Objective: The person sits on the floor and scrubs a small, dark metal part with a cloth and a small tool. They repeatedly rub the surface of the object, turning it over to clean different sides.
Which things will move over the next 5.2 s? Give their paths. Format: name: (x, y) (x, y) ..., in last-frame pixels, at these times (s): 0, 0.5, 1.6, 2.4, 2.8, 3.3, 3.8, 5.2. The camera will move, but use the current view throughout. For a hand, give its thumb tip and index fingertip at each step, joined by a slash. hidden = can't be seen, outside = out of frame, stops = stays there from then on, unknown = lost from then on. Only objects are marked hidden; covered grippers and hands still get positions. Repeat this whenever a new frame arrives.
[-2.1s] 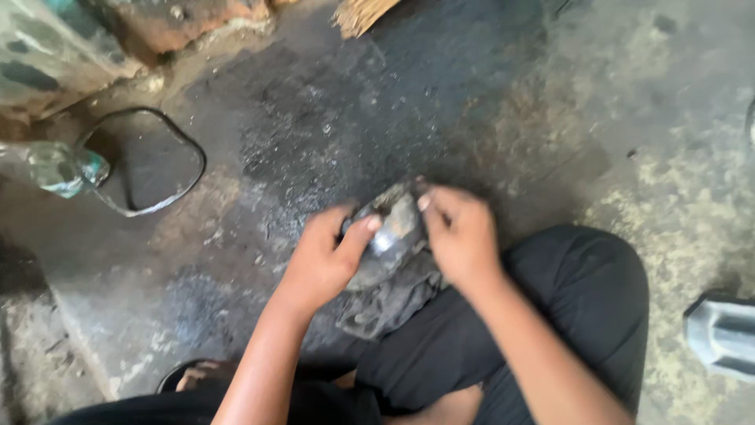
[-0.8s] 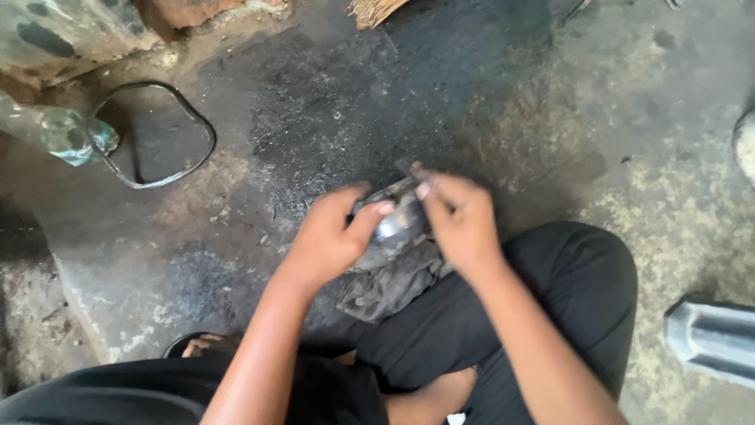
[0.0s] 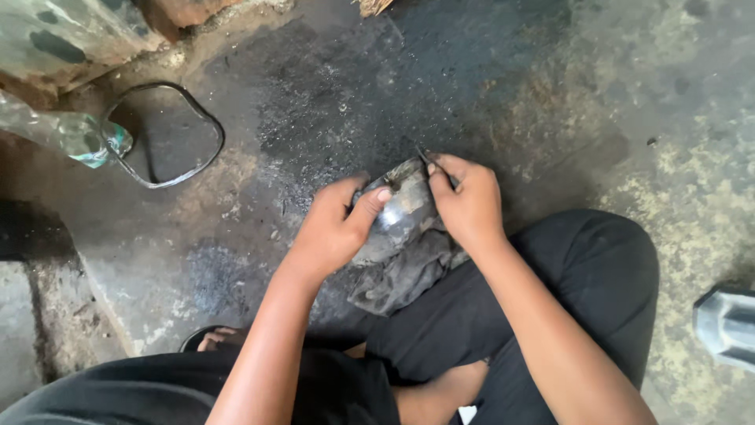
grimy metal engine cover: (395, 211) (383, 220) (385, 213) (373, 206) (361, 207) (353, 204) (359, 199) (371, 205)
small folded piece of sandpaper: (426, 163) (392, 159) (412, 166) (397, 162) (382, 186) (372, 171) (395, 169) (385, 165)
left hand: (384, 193)/(371, 194) (393, 179)/(374, 195) (390, 183)/(370, 191) (364, 180)/(346, 198) (336, 174)/(331, 197) (335, 166)/(336, 190) (334, 163)/(335, 186) (351, 180)/(343, 194)
right hand: (426, 178)/(427, 181) (409, 186)/(401, 157) (423, 207)/(414, 164) (420, 203)/(407, 174) (416, 216)/(392, 183) (373, 205)/(367, 173) (379, 209)/(395, 155) (403, 197)/(388, 164)

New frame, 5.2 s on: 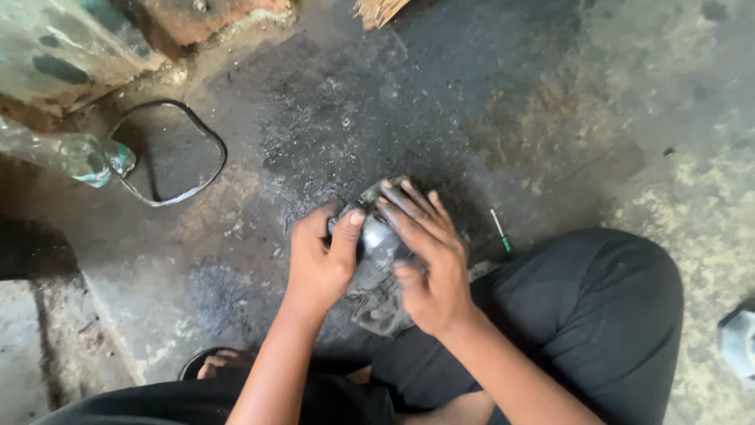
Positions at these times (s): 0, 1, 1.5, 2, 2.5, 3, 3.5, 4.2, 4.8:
grimy metal engine cover: (377, 237) (372, 222) (348, 227) (329, 226) (340, 230) (338, 232) (374, 262) (356, 264) (361, 264)
small folded piece of sandpaper: (392, 201) (405, 211) (411, 215) (420, 217) (396, 208) (403, 231) (424, 233) (396, 240) (398, 249)
left hand: (357, 213)/(349, 225) (332, 193)/(332, 228) (271, 185)/(285, 223) (237, 183)/(259, 198) (263, 178)/(283, 200) (265, 181)/(287, 194) (351, 236)/(338, 236) (354, 219)/(337, 225) (356, 222)/(339, 229)
right hand: (410, 235)/(394, 198) (365, 285)/(372, 220) (405, 219)/(404, 199) (429, 204)/(419, 201) (397, 223)/(387, 205) (410, 251)/(389, 226) (432, 249)/(419, 233) (421, 268)/(394, 228) (423, 283)/(395, 240)

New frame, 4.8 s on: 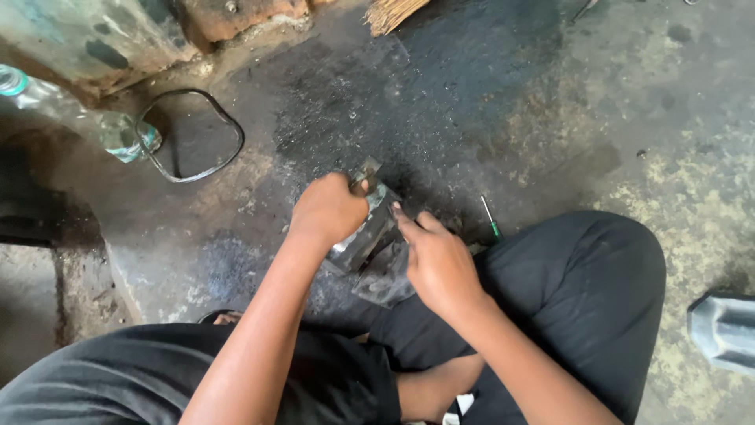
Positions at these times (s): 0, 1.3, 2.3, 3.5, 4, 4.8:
small folded piece of sandpaper: (398, 208) (395, 202) (401, 204) (386, 187) (394, 208) (387, 189)
right hand: (417, 238)/(396, 199) (417, 237)/(393, 205) (423, 233)/(398, 199) (410, 220)/(383, 186) (417, 230)/(392, 194) (406, 221)/(386, 188)

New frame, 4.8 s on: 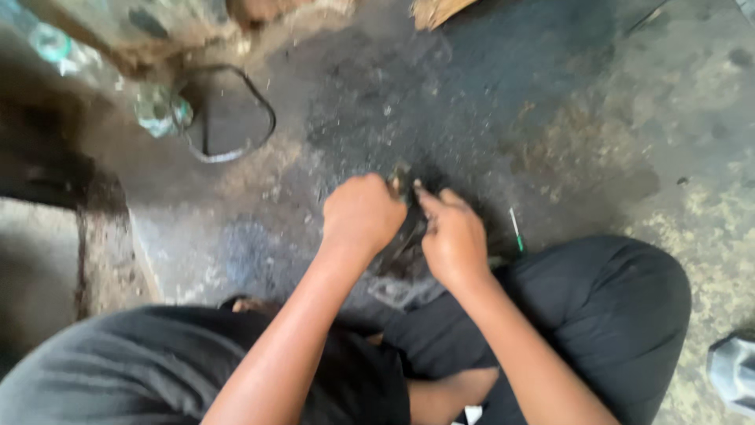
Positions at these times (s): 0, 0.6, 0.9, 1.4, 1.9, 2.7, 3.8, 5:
grimy metal engine cover: (396, 227) (398, 222) (398, 223) (397, 221) (389, 221) (374, 222) stops
small folded piece of sandpaper: (421, 192) (460, 207) (456, 211) (458, 209) (464, 189) (467, 215) (474, 226) (453, 206)
left hand: (398, 182)/(381, 201) (391, 188)/(376, 201) (390, 187)/(375, 201) (390, 186)/(377, 200) (417, 184)/(407, 166) (448, 194)/(450, 191) (463, 200)/(472, 200) (437, 205)/(440, 183)
right hand: (439, 228)/(420, 191) (479, 215)/(457, 197) (477, 217)/(457, 201) (473, 215)/(461, 205) (475, 200)/(480, 188) (480, 217)/(470, 202) (483, 248)/(471, 196) (473, 218)/(490, 195)

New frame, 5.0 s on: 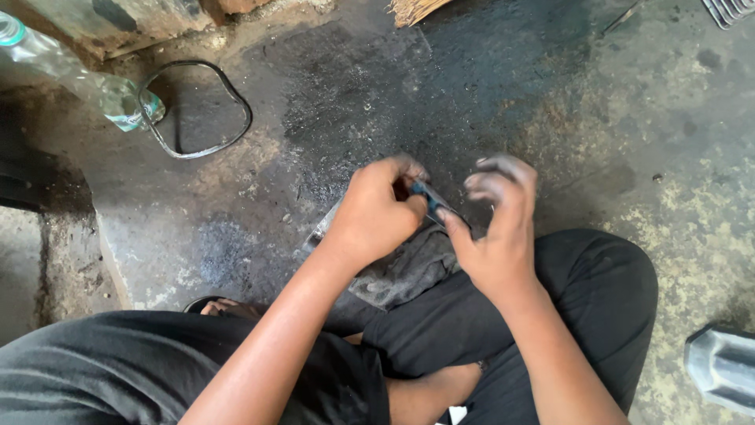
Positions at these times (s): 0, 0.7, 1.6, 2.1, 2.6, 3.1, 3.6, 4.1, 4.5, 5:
grimy metal engine cover: (349, 224) (372, 232) (369, 233) (377, 219) (376, 210) (366, 203) (372, 206) (379, 215) stops
small folded piece of sandpaper: (433, 201) (414, 199) (409, 173) (410, 178) (412, 184) (406, 177) (388, 168) (397, 182) (396, 171) (402, 183)
left hand: (417, 199)/(420, 178) (370, 190)/(341, 208) (369, 180)/(370, 202) (360, 169)/(365, 185) (365, 174)/(365, 193) (382, 188)/(382, 208) (365, 183)/(370, 197) (373, 180)/(373, 194) stops
right hand: (452, 212)/(469, 189) (419, 226)/(416, 203) (389, 212)/(408, 179) (398, 271)/(392, 260) (407, 224)/(408, 194) (399, 211)/(405, 171) (392, 196)/(389, 169) (402, 214)/(399, 182) (400, 188)/(393, 167) (406, 219)/(407, 185)

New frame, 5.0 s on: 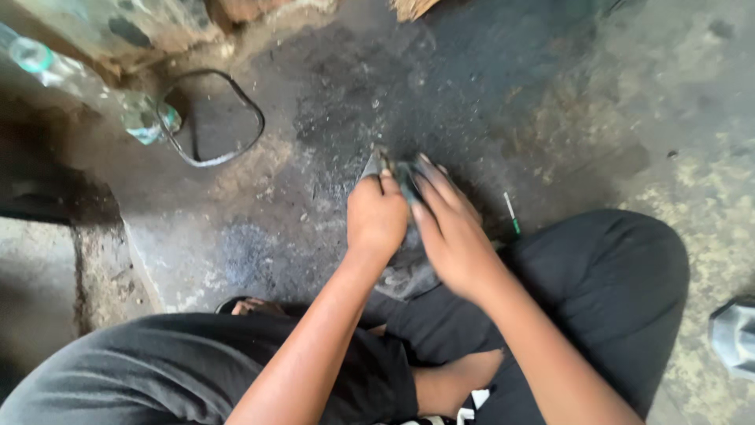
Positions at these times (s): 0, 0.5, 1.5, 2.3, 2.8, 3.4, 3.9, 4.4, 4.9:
grimy metal engine cover: (395, 205) (402, 215) (405, 210) (411, 207) (410, 195) (402, 180) (401, 180) (411, 182) (409, 183)
small folded piece of sandpaper: (416, 175) (434, 214) (432, 196) (455, 218) (458, 204) (440, 166) (431, 166) (435, 155) (435, 149)
left hand: (386, 172)/(387, 185) (386, 182)/(390, 197) (391, 175)/(393, 190) (409, 174)/(407, 190) (384, 149)/(392, 168) (405, 177)/(404, 188) (407, 177)/(403, 187) (402, 146)/(402, 167) (401, 132)/(401, 154)
right hand: (423, 209)/(422, 176) (426, 267)/(432, 225) (432, 234)/(428, 200) (446, 261)/(451, 233) (453, 226)/(450, 198) (428, 208)/(437, 165) (435, 191)/(428, 163) (437, 188)/(436, 156) (433, 183)/(433, 148)

